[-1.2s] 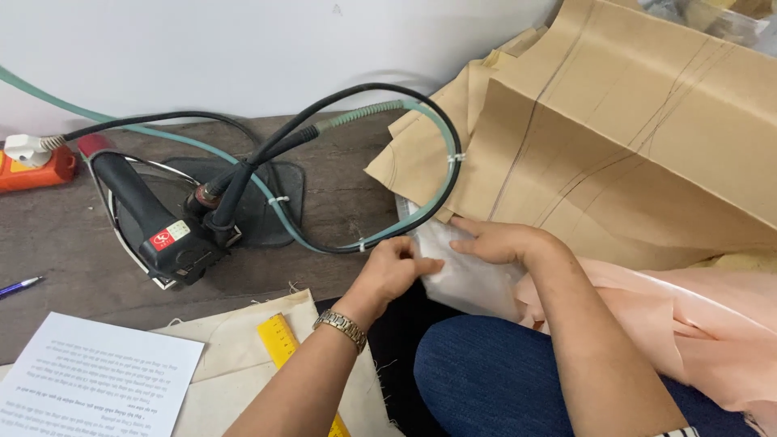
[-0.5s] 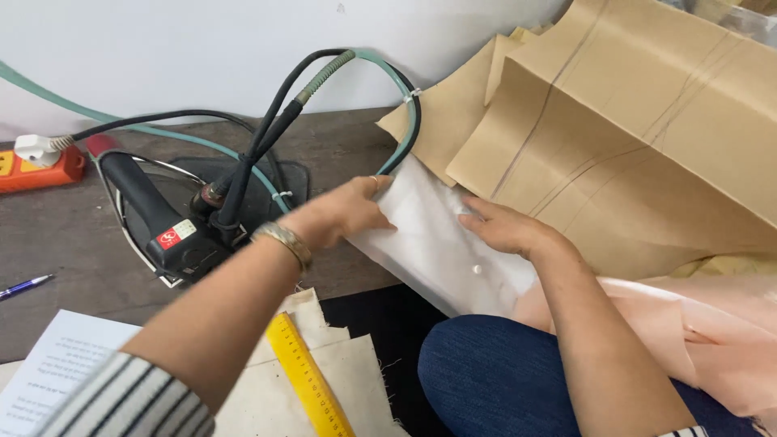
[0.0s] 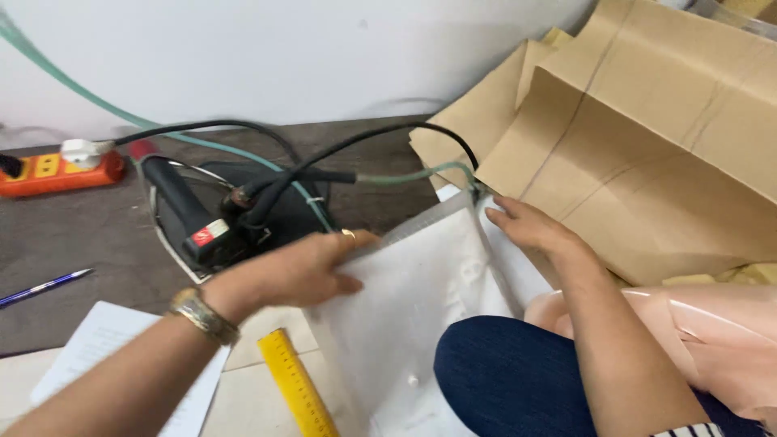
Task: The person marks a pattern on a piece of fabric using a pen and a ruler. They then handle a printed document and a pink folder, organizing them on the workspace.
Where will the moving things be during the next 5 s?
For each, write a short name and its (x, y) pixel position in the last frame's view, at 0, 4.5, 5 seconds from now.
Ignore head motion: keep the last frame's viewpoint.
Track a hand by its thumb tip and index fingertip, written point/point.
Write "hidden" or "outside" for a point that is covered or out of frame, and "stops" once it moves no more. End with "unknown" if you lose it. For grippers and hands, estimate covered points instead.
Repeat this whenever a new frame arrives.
yellow ruler: (297, 388) (297, 388) (286, 406)
right hand: (484, 209)/(493, 201) outside outside

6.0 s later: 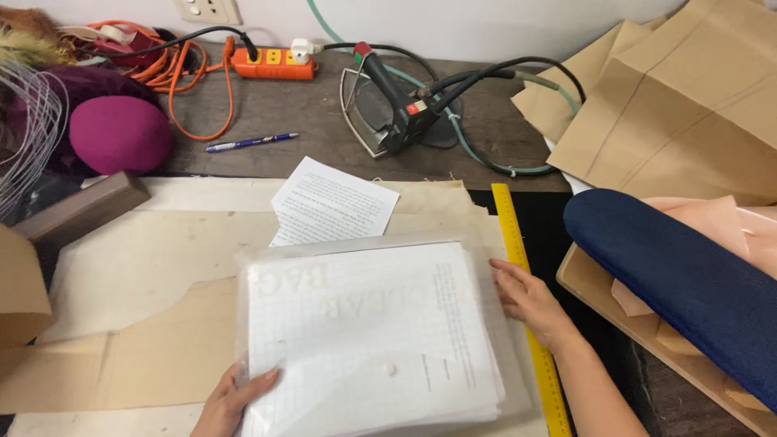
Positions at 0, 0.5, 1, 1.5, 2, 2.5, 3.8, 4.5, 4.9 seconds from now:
clear plastic document bag with papers: (370, 334) (417, 337) (420, 306) (426, 302) (426, 299) (427, 301) (413, 306) stops
left hand: (276, 369)/(266, 355) (338, 310)/(332, 283) (388, 303)/(396, 284) (436, 346)/(422, 330) (406, 330)/(406, 326) (402, 332)/(402, 334) (354, 344)/(348, 312) stops
right hand: (499, 273)/(489, 262) (535, 299)/(536, 290) (533, 325)/(536, 318) (435, 333)/(428, 295) (422, 332)/(425, 289) (420, 330)/(425, 287) (368, 374)/(390, 306) (372, 360)/(388, 315) (371, 361)/(387, 314)

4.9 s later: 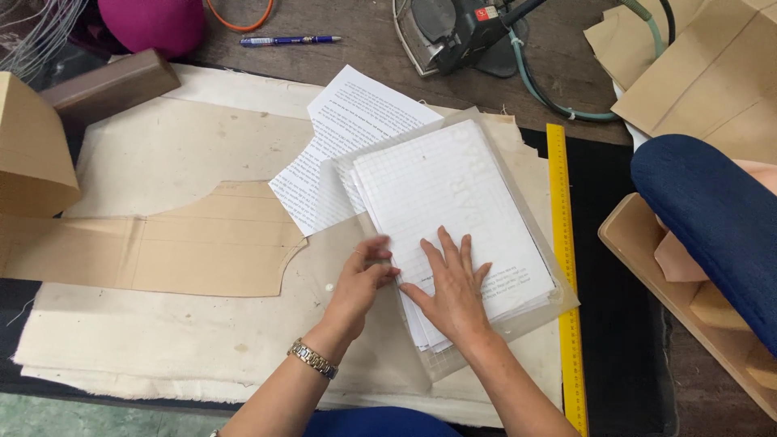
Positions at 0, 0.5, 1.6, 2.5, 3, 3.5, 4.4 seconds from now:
pink folder with blue spine: hidden hidden (403, 265) (415, 264) (415, 269) (400, 261) outside
left hand: (385, 268)/(386, 241) (381, 280)/(390, 266) (395, 283)/(401, 275) (429, 271)/(400, 261) (422, 264)/(417, 281) (394, 264)/(384, 279) (0, 191)/outside
right hand: (403, 288)/(423, 245) (412, 292)/(421, 244) (426, 289)/(410, 240) (442, 276)/(414, 242) (440, 273)/(414, 252) (440, 288)/(417, 241) (452, 262)/(445, 241)

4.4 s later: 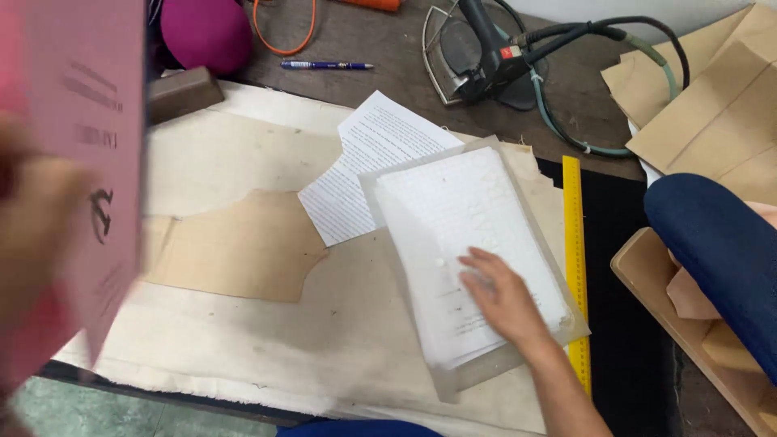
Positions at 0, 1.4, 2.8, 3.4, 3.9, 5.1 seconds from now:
clear plastic document bag with papers: (471, 261) (455, 265) outside (775, 224) hidden hidden
pink folder with blue spine: (70, 182) (268, 199) (268, 199) (268, 199) (238, 222) (181, 220)
left hand: (86, 180)/(64, 166) (416, 259)/(384, 221) (390, 247)/(387, 224) (362, 272)/(362, 244) (220, 272)/(192, 244) (261, 280)/(247, 240)
right hand: (464, 278)/(459, 258) (510, 272)/(521, 284) outside (758, 293)/(728, 282) (409, 267)/(398, 271) (265, 254)/(264, 252)

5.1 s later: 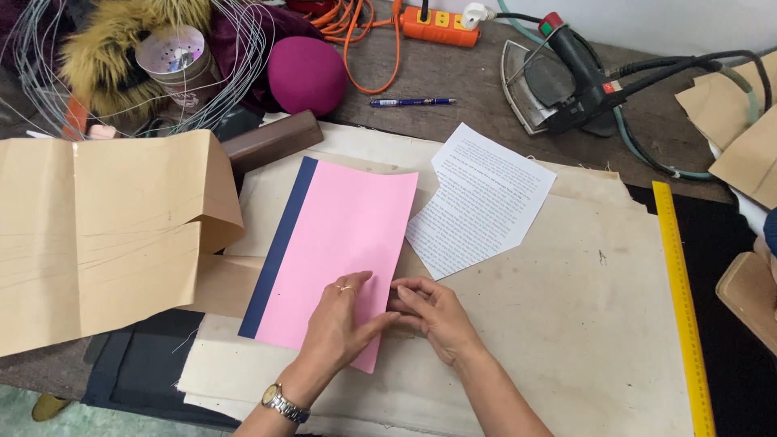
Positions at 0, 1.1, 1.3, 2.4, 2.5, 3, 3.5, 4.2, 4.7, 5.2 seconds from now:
pink folder with blue spine: (331, 261) (346, 258) (375, 252) (468, 291) (469, 292) (469, 292) (471, 291) (472, 291) (470, 294) (483, 267)
left hand: (397, 316)/(370, 275) (343, 293)/(363, 278) (309, 262)/(320, 257) (340, 310)/(334, 325) (341, 310)/(337, 324) (338, 312)/(334, 328) (348, 303)/(344, 315) (353, 299)/(354, 300) (342, 304)/(337, 302) (334, 270)/(333, 264)
right hand: (399, 289)/(391, 286) (392, 281)/(388, 275) (458, 267)/(452, 261) (610, 318)/(626, 305) (602, 297)/(620, 276) (462, 282)/(477, 246) (461, 281)/(473, 247) (463, 281)/(471, 247) (581, 276)/(624, 260) (642, 282)/(640, 282)

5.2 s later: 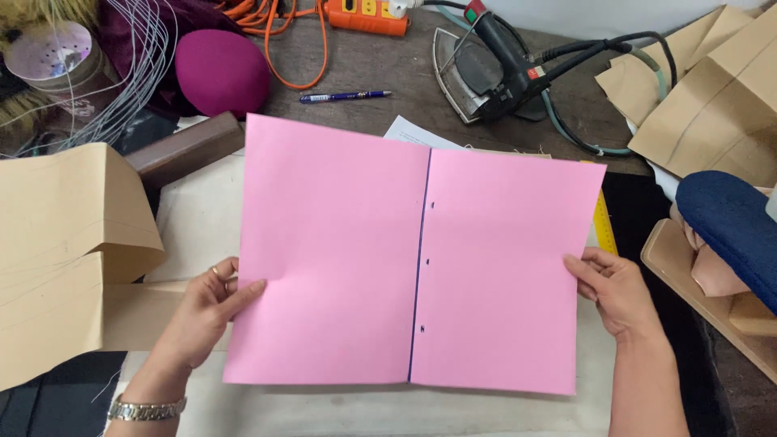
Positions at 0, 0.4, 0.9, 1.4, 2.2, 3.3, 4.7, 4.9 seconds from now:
pink folder with blue spine: (418, 265) (415, 250) (427, 286) (387, 297) (385, 285) (376, 316) (384, 348) (384, 349)
left hand: (261, 286)/(260, 280) (245, 275)/(249, 262) (212, 253)/(219, 251) (284, 271)/(301, 261) (361, 223)/(356, 197) (350, 285)/(356, 297) (357, 324)/(377, 320) (355, 329)/(380, 321)
right hand: (566, 261)/(565, 261) (571, 251)/(575, 259) (633, 274)/(601, 266) (489, 253)/(483, 242) (374, 229)/(377, 196) (388, 271)/(371, 293) (388, 319)/(385, 323) (392, 319)/(386, 322)

